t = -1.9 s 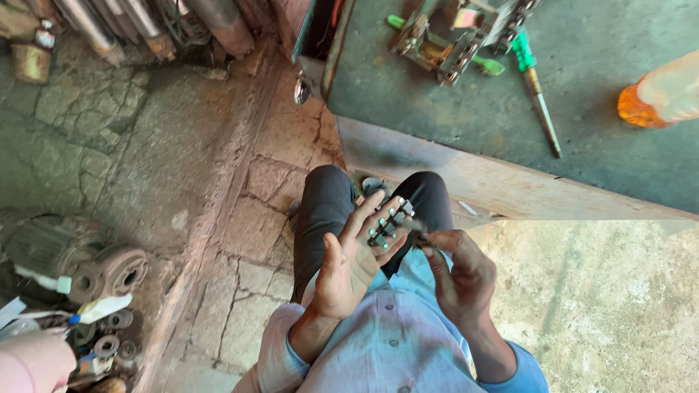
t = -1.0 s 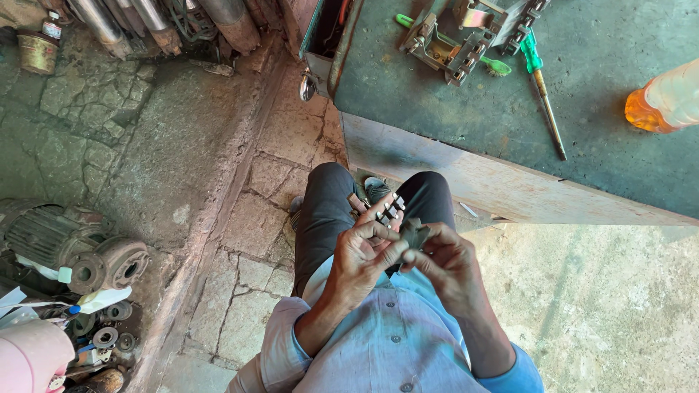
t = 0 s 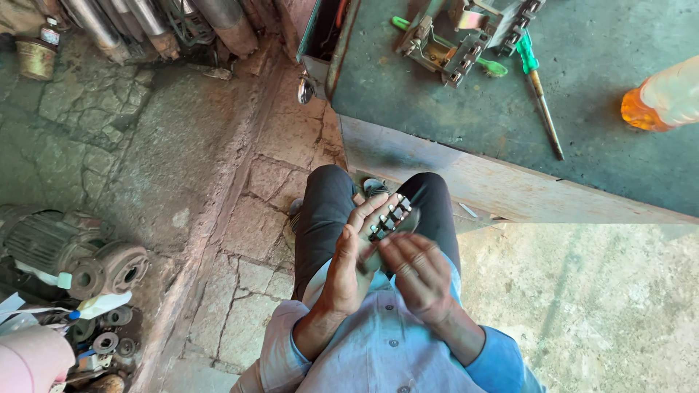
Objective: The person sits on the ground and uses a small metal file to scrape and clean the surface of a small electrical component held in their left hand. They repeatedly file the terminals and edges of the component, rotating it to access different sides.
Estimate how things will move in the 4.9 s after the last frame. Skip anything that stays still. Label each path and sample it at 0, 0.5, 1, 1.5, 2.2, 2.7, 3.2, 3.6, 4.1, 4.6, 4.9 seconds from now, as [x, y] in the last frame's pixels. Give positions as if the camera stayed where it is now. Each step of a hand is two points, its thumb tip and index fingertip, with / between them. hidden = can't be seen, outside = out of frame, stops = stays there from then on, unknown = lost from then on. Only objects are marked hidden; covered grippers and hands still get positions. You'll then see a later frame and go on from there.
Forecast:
flat dark gray abrasive strip (file): [400, 231] [407, 226] [409, 226] [405, 226] [433, 224] [408, 222] [405, 226] [413, 218] [446, 202] [414, 221] [417, 212]
right hand: [396, 273]/[385, 244] [404, 253]/[400, 230] [400, 265]/[395, 237] [400, 262]/[390, 238] [437, 239]/[430, 222] [412, 247]/[405, 227] [406, 250]/[396, 234] [417, 242]/[408, 222] [447, 227]/[440, 207] [415, 245]/[405, 230] [422, 238]/[414, 221]

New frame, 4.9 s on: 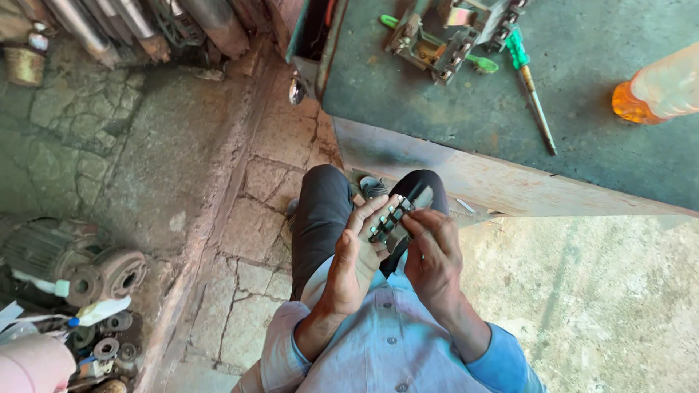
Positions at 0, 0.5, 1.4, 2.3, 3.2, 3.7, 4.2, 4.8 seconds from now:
small electrical contact block with metal terminals: [388, 219] [388, 219] [392, 224] [397, 236] [394, 228] stops
flat dark gray abrasive strip (file): [410, 215] [408, 219] [435, 220] [407, 193] [424, 219] [437, 213] [413, 251] [432, 227]
left hand: [341, 234]/[382, 200] [337, 233]/[379, 198] [332, 225]/[382, 200] [322, 218]/[389, 206] [335, 219]/[385, 200] [338, 228]/[388, 204] stops
right hand: [415, 241]/[406, 224] [413, 242]/[403, 229] [448, 224]/[440, 220] [412, 199]/[408, 198] [426, 242]/[420, 231] [425, 236]/[424, 226] [424, 249]/[415, 244] [424, 244]/[414, 231]

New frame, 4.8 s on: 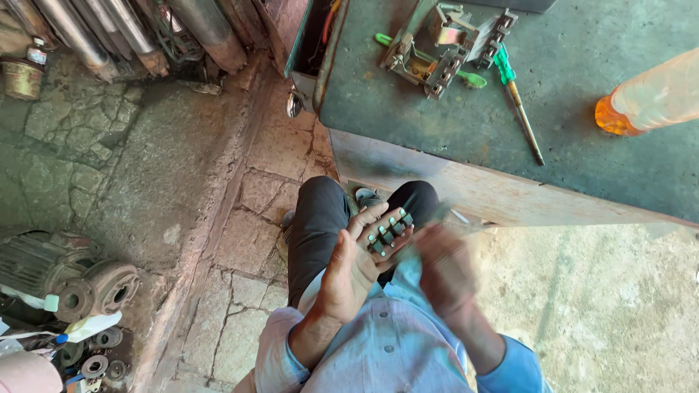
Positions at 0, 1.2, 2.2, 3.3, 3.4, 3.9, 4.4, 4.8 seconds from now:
small electrical contact block with metal terminals: [389, 233] [388, 233] [386, 226] [378, 221] [380, 225] [375, 218] stops
flat dark gray abrasive strip (file): [426, 229] [410, 233] [427, 213] [414, 220] [411, 215] [381, 231] [381, 230] [397, 212]
left hand: [337, 232]/[381, 206] [345, 244]/[382, 205] [344, 251]/[381, 204] [341, 257]/[364, 193] [342, 254]/[365, 192] [342, 269]/[357, 190] [333, 271]/[355, 190] [331, 273]/[351, 193]
right hand: [418, 246]/[408, 233] [405, 250]/[405, 236] [418, 248]/[413, 228] [413, 257]/[405, 229] [409, 240]/[401, 218] [380, 252]/[373, 235] [380, 259]/[375, 242] [385, 257]/[384, 241]

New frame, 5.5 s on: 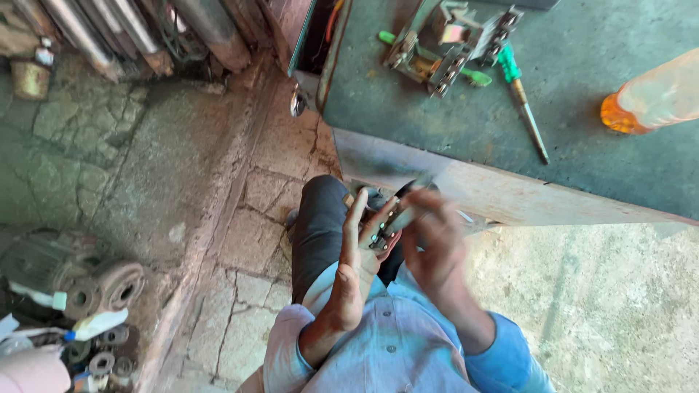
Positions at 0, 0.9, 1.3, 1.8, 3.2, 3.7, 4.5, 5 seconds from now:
flat dark gray abrasive strip (file): [408, 205] [429, 206] [404, 224] [412, 220] [410, 218] [409, 220] stops
left hand: [335, 272]/[360, 192] [314, 248]/[357, 187] [308, 246]/[355, 185] [308, 245]/[353, 184] [311, 244]/[359, 188] [310, 245]/[357, 187] [316, 242]/[363, 187] [316, 246]/[359, 189]
right hand: [406, 233]/[403, 221] [419, 230]/[419, 218] [412, 243]/[407, 219] [408, 250]/[410, 222] [409, 242]/[406, 217] [407, 249]/[404, 223] [398, 253]/[399, 229] [399, 254]/[394, 231]

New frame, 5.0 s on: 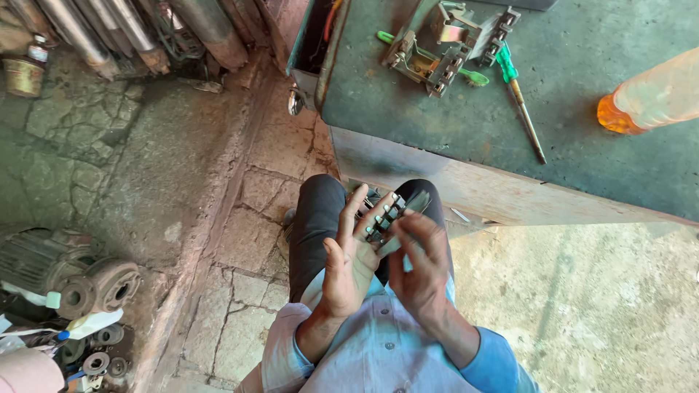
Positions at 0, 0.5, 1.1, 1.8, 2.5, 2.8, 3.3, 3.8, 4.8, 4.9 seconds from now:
flat dark gray abrasive strip (file): [404, 222] [401, 222] [393, 230] [392, 238] [401, 224] [403, 220] [462, 218] [457, 227] [433, 206] [397, 225]
left hand: [317, 244]/[359, 188] [321, 244]/[360, 186] [320, 242]/[361, 186] [318, 235]/[363, 187] [315, 237]/[363, 188] [319, 245]/[361, 189] [313, 250]/[361, 188] [322, 251]/[371, 190] [307, 232]/[359, 187] [309, 230]/[362, 185]
right hand: [398, 253]/[393, 230] [396, 253]/[391, 230] [387, 261]/[381, 241] [386, 257]/[378, 243] [388, 253]/[385, 234] [391, 257]/[387, 234] [459, 238]/[452, 234] [445, 242]/[442, 236] [417, 235]/[420, 214] [396, 251]/[396, 234]

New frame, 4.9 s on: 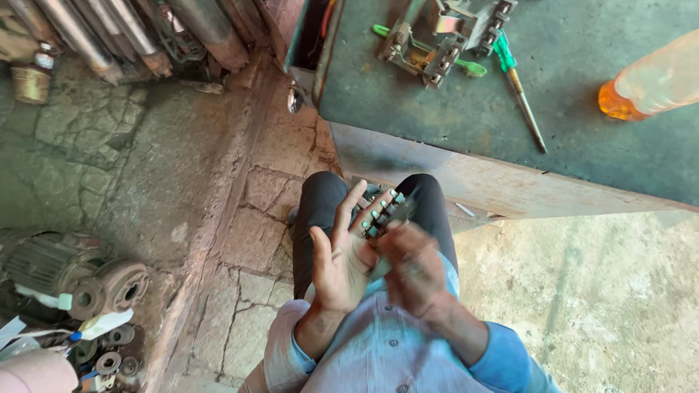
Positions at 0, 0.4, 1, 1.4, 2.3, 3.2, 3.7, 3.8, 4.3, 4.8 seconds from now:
small electrical contact block with metal terminals: [381, 214] [377, 217] [387, 256] [396, 250] [388, 251] [360, 231] [344, 218] [346, 219] [344, 215] [336, 213]
flat dark gray abrasive strip (file): [396, 224] [396, 221] [437, 206] [399, 199] [394, 205] [395, 217] [380, 239] [379, 243] [382, 243] [365, 252]
left hand: [307, 228]/[361, 184] [303, 226]/[361, 184] [311, 223]/[390, 214] [373, 225]/[402, 208] [386, 250]/[377, 203] [367, 241]/[348, 204] [344, 226]/[337, 189] [340, 232]/[339, 192] [321, 211]/[336, 181] [305, 206]/[336, 186]
right hand: [396, 250]/[396, 232] [403, 243]/[406, 232] [443, 208]/[419, 201] [411, 224]/[404, 201] [398, 207]/[388, 210] [403, 213]/[390, 215] [383, 239]/[368, 232] [382, 242]/[365, 234] [391, 239]/[378, 240] [376, 263]/[374, 250]

